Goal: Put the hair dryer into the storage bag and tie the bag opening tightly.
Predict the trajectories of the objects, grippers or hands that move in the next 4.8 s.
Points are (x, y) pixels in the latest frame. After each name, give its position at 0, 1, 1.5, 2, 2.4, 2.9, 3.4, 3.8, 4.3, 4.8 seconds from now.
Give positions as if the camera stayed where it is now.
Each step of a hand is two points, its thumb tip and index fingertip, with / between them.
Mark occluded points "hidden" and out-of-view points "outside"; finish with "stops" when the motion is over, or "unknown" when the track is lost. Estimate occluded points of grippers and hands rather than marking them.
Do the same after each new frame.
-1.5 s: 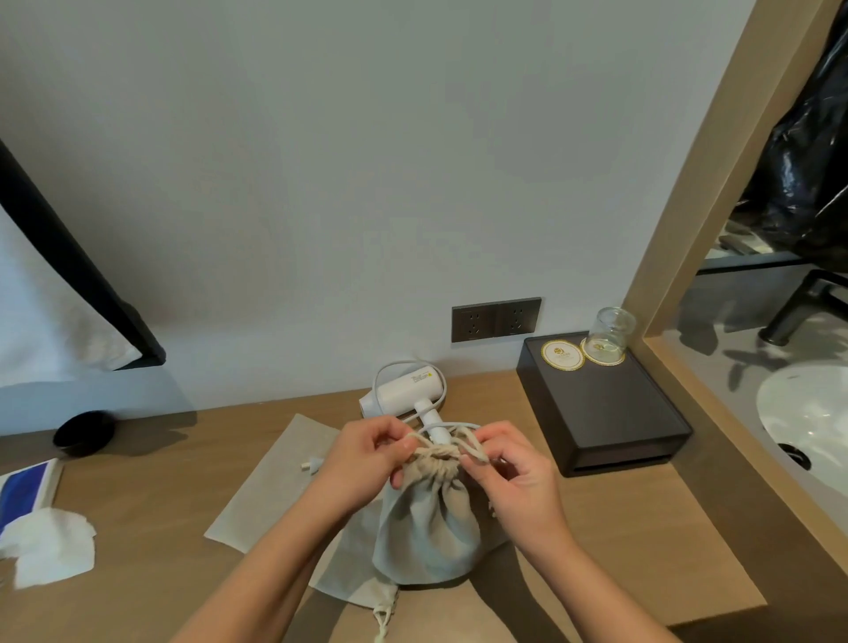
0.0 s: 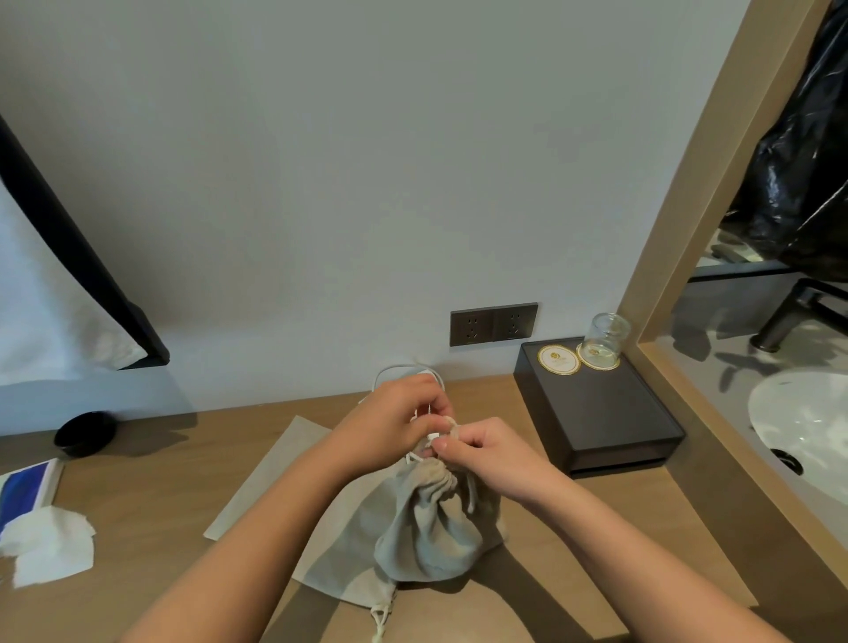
filled beige drawstring bag: (431, 524) (448, 524) (437, 529) (441, 536) (444, 536) (441, 537) (439, 528) (441, 534) (442, 542) (444, 546)
left hand: (450, 423)/(448, 426) (448, 497)/(427, 512) (457, 456)/(466, 441) (458, 465)/(465, 464) (462, 456)/(464, 469) (461, 460)/(469, 456) (445, 441)/(445, 441) (447, 451)/(451, 455) (454, 466)/(454, 469) (454, 464)/(455, 472)
right hand: (425, 439)/(439, 473) (456, 438)/(444, 452) (465, 463)/(459, 460) (472, 460)/(472, 458) (470, 452)/(467, 452) (473, 458)/(476, 454) (485, 459)/(484, 467) (476, 463)/(475, 454) (477, 462)/(478, 466) (474, 471)/(476, 464)

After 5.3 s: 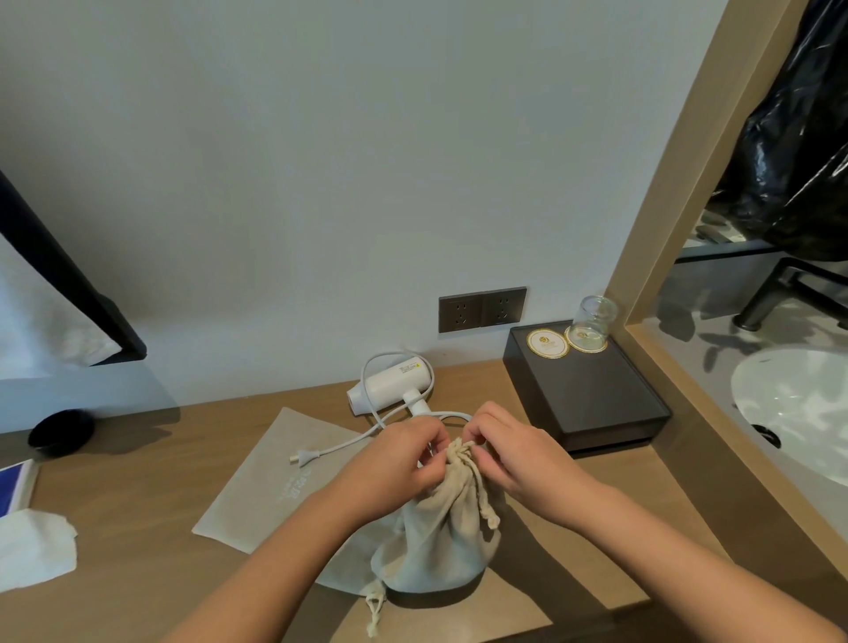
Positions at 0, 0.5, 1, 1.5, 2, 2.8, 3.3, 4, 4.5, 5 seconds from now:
filled beige drawstring bag: (439, 530) (439, 528) (436, 525) (439, 529) (440, 528) (443, 531) (444, 539) (444, 547) (463, 538) (458, 501)
left hand: (445, 454)/(443, 457) (432, 443)/(430, 444) (436, 445)/(441, 451) (439, 444)/(437, 446) (441, 448)/(437, 449) (416, 461)/(423, 456) (450, 453)/(447, 462) (463, 463)/(429, 479) (476, 511)/(449, 458) (447, 446)/(464, 424)
right hand: (466, 444)/(466, 445) (472, 446)/(471, 456) (465, 451)/(468, 453) (471, 452)/(465, 461) (474, 452)/(471, 456) (474, 468)/(476, 472) (471, 481)/(473, 484) (482, 490)/(501, 501) (475, 456)/(483, 466) (483, 489)/(462, 415)

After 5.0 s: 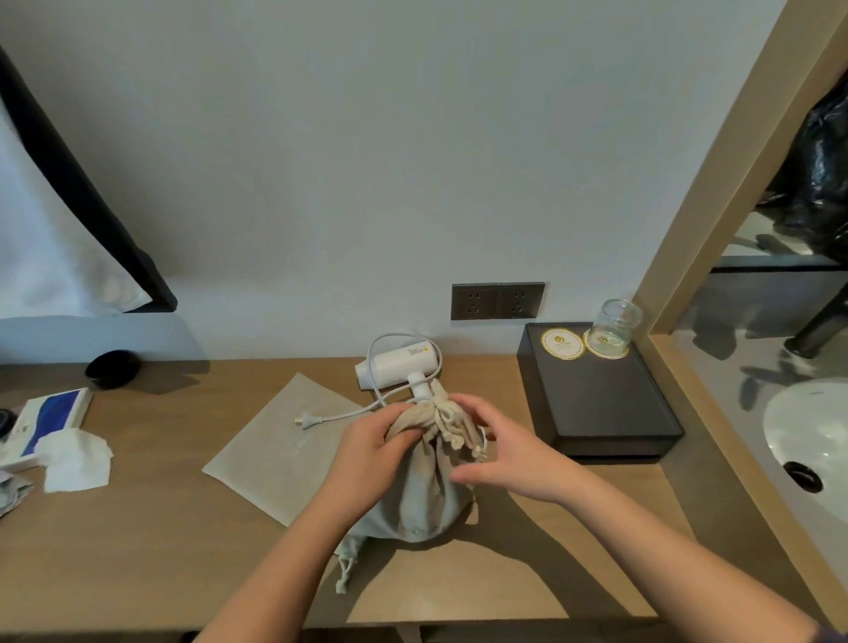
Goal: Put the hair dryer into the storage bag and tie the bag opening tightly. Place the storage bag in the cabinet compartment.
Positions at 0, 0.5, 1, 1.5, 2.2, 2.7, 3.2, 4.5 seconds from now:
filled beige drawstring bag: (419, 480) (428, 513) (420, 554) outside outside outside outside (540, 593)
left hand: (418, 426)/(437, 408) (409, 422)/(430, 414) (392, 507)/(430, 513) outside outside outside outside/(526, 640) outside/(554, 619)
right hand: (446, 473)/(439, 399) (457, 459)/(445, 446) (484, 511)/(419, 560) outside outside outside outside/(573, 630) outside/(573, 634)

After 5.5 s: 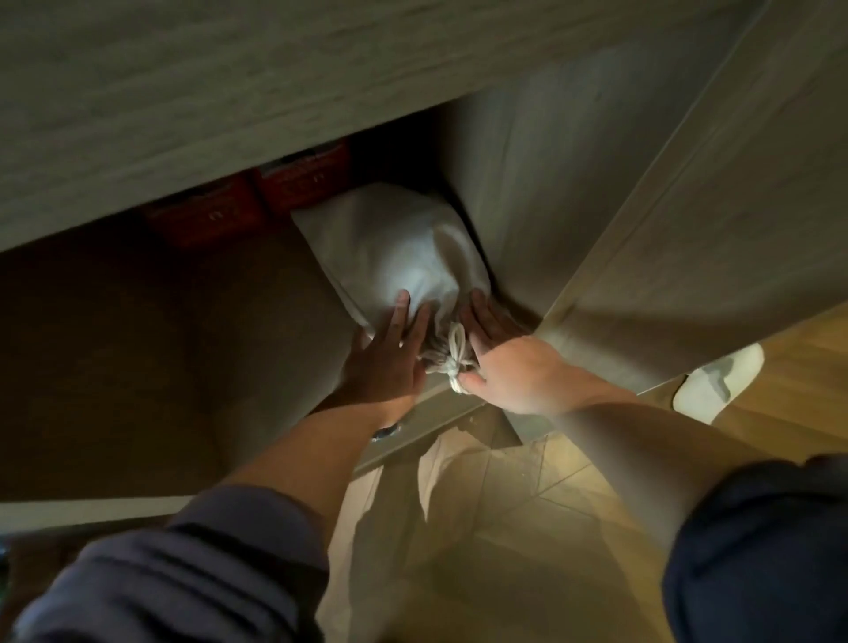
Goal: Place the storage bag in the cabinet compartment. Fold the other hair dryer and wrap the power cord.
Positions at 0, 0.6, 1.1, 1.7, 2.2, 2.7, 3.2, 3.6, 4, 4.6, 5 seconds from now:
filled beige drawstring bag: (401, 262) (395, 249) (391, 241) (381, 269) (381, 269) (381, 269) hidden hidden hidden hidden hidden
left hand: (420, 358)/(423, 309) (421, 363)/(412, 315) (418, 368)/(407, 308) (358, 641)/(299, 399) unknown
right hand: (454, 366)/(465, 295) (432, 370)/(450, 297) (447, 376)/(463, 307) (510, 633)/(512, 359) unknown

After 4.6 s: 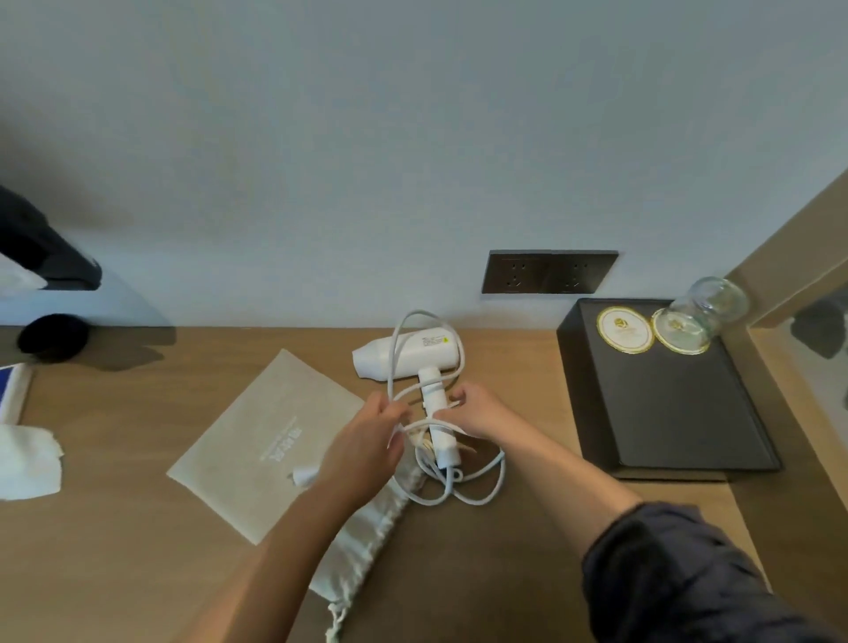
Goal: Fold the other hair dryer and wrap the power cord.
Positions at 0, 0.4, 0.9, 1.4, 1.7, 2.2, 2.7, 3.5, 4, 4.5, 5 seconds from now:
white corded folding hair dryer: (420, 358) (418, 358) (469, 316) (538, 248) (552, 205) (599, 154) (691, 102) (479, 206) (441, 288) (450, 298) (441, 317)
left hand: (400, 431)/(409, 416) (359, 445)/(372, 419) (375, 447)/(373, 408) (389, 447)/(386, 392) (399, 450)/(401, 400) (442, 411)/(472, 441) (368, 418)/(430, 398) (482, 314)/(441, 177) (479, 335)/(459, 274) (483, 317)/(453, 282) (446, 317)/(447, 301)
right hand: (435, 414)/(447, 405) (427, 413)/(440, 407) (465, 404)/(476, 384) (523, 383)/(541, 349) (537, 360)/(566, 317) (562, 311)/(590, 277) (634, 266)/(665, 231) (562, 335)/(550, 285) (562, 371)/(561, 353) (547, 353)/(537, 351) (572, 360)/(540, 286)

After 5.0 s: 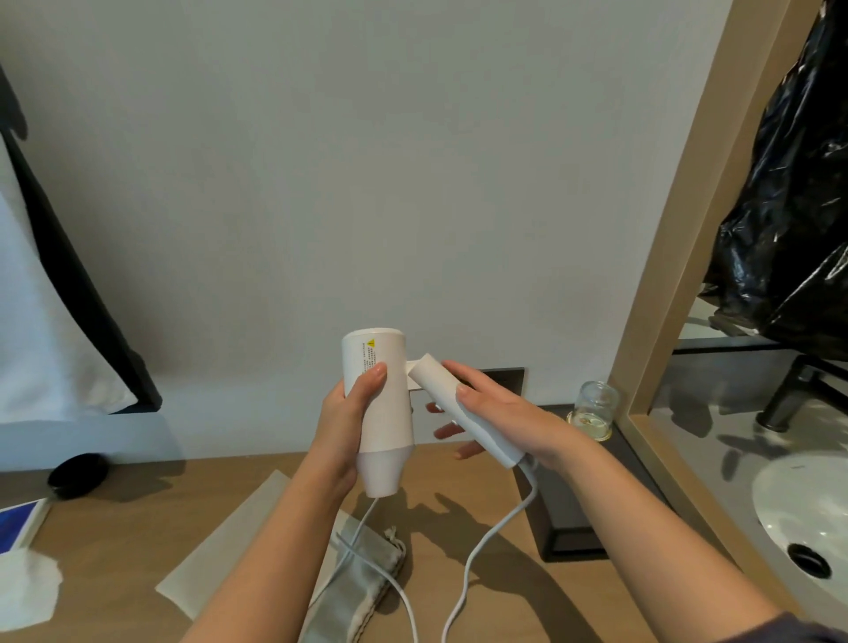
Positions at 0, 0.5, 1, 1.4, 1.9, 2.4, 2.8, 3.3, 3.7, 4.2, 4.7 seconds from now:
white corded folding hair dryer: (395, 398) (393, 409) (402, 402) (397, 391) (428, 321) (452, 330) (430, 365) (425, 386) (462, 354) (473, 377) (462, 421)
left hand: (386, 371)/(393, 378) (384, 378)/(392, 388) (386, 361)/(393, 369) (370, 356)/(389, 359) (440, 433)/(470, 463) (419, 442)/(408, 473) (392, 346)/(393, 361) (407, 358)/(406, 370) (409, 416)/(391, 442) (402, 381)/(388, 393) (448, 358)/(411, 336)
right hand: (448, 390)/(438, 364) (466, 373)/(453, 340) (471, 372)/(459, 336) (439, 393)/(436, 406) (467, 335)/(463, 349) (493, 336)/(490, 341) (479, 359)/(474, 368) (470, 390)/(463, 392) (503, 354)/(506, 364) (504, 371)/(522, 377) (488, 416)/(502, 400)

